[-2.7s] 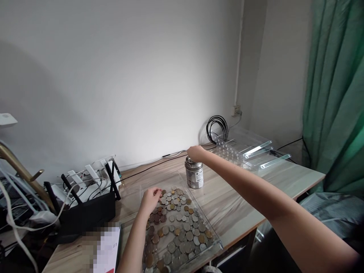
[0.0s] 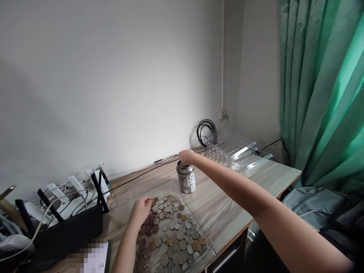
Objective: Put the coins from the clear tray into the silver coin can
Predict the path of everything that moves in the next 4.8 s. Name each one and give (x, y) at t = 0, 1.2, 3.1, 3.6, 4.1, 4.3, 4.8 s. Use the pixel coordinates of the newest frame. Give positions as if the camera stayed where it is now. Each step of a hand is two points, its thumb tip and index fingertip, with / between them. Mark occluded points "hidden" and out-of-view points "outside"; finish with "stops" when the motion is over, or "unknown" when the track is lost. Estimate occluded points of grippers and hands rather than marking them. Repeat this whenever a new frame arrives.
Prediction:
handful of mixed coins: hidden hidden hidden hidden hidden (152, 243) (142, 206)
left hand: (152, 199)/(154, 201) (150, 199)/(153, 200) (145, 199)/(149, 197) (145, 199)/(149, 198) (146, 198)/(150, 197) (148, 196)/(153, 199) (147, 196)/(144, 202)
right hand: (187, 164)/(182, 161) (187, 163)/(184, 160) (154, 250)/(142, 228) outside/(143, 252) unknown

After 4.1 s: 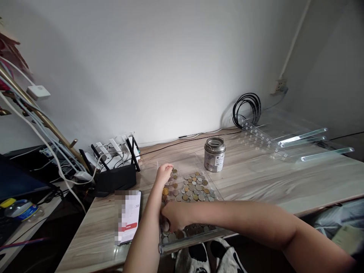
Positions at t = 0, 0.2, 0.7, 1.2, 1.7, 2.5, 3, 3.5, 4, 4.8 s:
handful of mixed coins: hidden (176, 203) (168, 173) (163, 170) (171, 172) (163, 170) (163, 170) (163, 170) (166, 171) (174, 174)
left hand: (171, 167)/(174, 167) (173, 166)/(177, 169) (172, 166)/(170, 170) (164, 165)/(164, 165) (171, 165)/(172, 167) (165, 166)/(164, 165) (164, 165)/(164, 164) (164, 165)/(163, 164) (166, 166)/(166, 164) (175, 170)/(178, 166)

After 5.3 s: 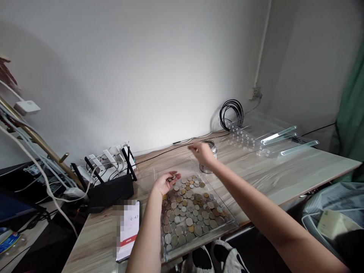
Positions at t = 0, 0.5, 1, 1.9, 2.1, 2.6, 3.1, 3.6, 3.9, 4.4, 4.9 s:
handful of mixed coins: (171, 179) (172, 184) (176, 179) (175, 180) (175, 181) (178, 183) (178, 181) (178, 185) (180, 185) (179, 182) (180, 181)
left hand: (173, 176)/(176, 173) (181, 175)/(179, 179) (180, 171)/(179, 174) (179, 172)/(177, 176) (178, 173)/(180, 175) (183, 176)/(181, 178) (182, 172)/(181, 177) (181, 181)/(183, 176) (184, 178)/(184, 173) (181, 174)/(184, 176) (181, 175)/(184, 175)
right hand: (190, 150)/(187, 151) (206, 144)/(205, 144) (183, 166)/(182, 169) (181, 171)/(177, 173) (183, 167)/(179, 170) (208, 144)/(206, 144) (183, 174)/(179, 176) (209, 144)/(206, 143) (200, 151)/(195, 150) (207, 143)/(204, 143) (209, 143)/(207, 143)

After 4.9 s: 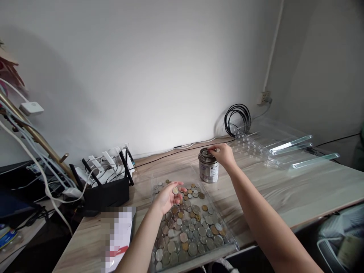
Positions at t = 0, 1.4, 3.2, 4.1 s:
left hand: (178, 184)/(182, 184) (176, 183)/(182, 184) (152, 195)/(156, 187) (178, 220)/(179, 211)
right hand: (210, 151)/(208, 150) (209, 152)/(208, 152) (183, 191)/(176, 184) (199, 206)/(193, 209)

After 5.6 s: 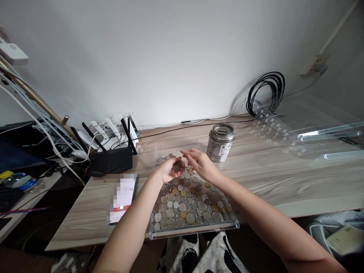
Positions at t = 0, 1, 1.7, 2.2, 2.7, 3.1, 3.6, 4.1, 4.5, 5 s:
handful of mixed coins: (177, 166) (176, 162) (175, 166) (175, 164) (178, 163) (176, 161) (181, 159) (224, 128) hidden hidden
left hand: (181, 157)/(184, 164) (179, 158)/(180, 155) (180, 158)/(181, 159) (179, 158)/(181, 161) (180, 154)/(184, 155) (179, 160)/(180, 156) (183, 159)/(181, 159) (184, 160)/(184, 161) (176, 159)/(179, 159) (172, 157)/(175, 156)
right hand: (188, 155)/(181, 151) (179, 161)/(178, 160) (223, 126)/(219, 124) (179, 162)/(182, 162) (183, 154)/(183, 154) (225, 129)/(224, 127) (197, 142)/(193, 140) (224, 127)/(222, 126) (214, 129)/(212, 128) (182, 206)/(171, 188)

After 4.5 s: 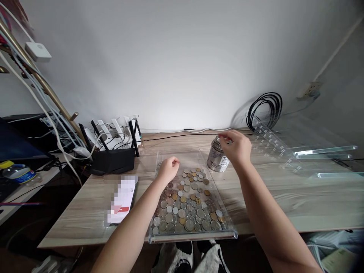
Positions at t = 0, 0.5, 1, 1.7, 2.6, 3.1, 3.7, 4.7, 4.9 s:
handful of mixed coins: hidden hidden hidden (189, 217) (184, 219) (177, 167) (180, 172) stops
left hand: (178, 165)/(181, 165) (175, 162)/(177, 161) (176, 164)/(179, 164) (170, 204)/(173, 196) (183, 171)/(183, 177) (179, 163)/(183, 166) (182, 163)/(186, 169) (185, 169)/(186, 170) (185, 169)/(186, 169)
right hand: (218, 139)/(215, 138) (181, 212)/(171, 193) (192, 205)/(182, 205) (194, 223)/(189, 219) (187, 221)/(183, 218) (182, 168)/(183, 173) (180, 168)/(181, 169) (226, 139)/(226, 139) (215, 141)/(212, 140)

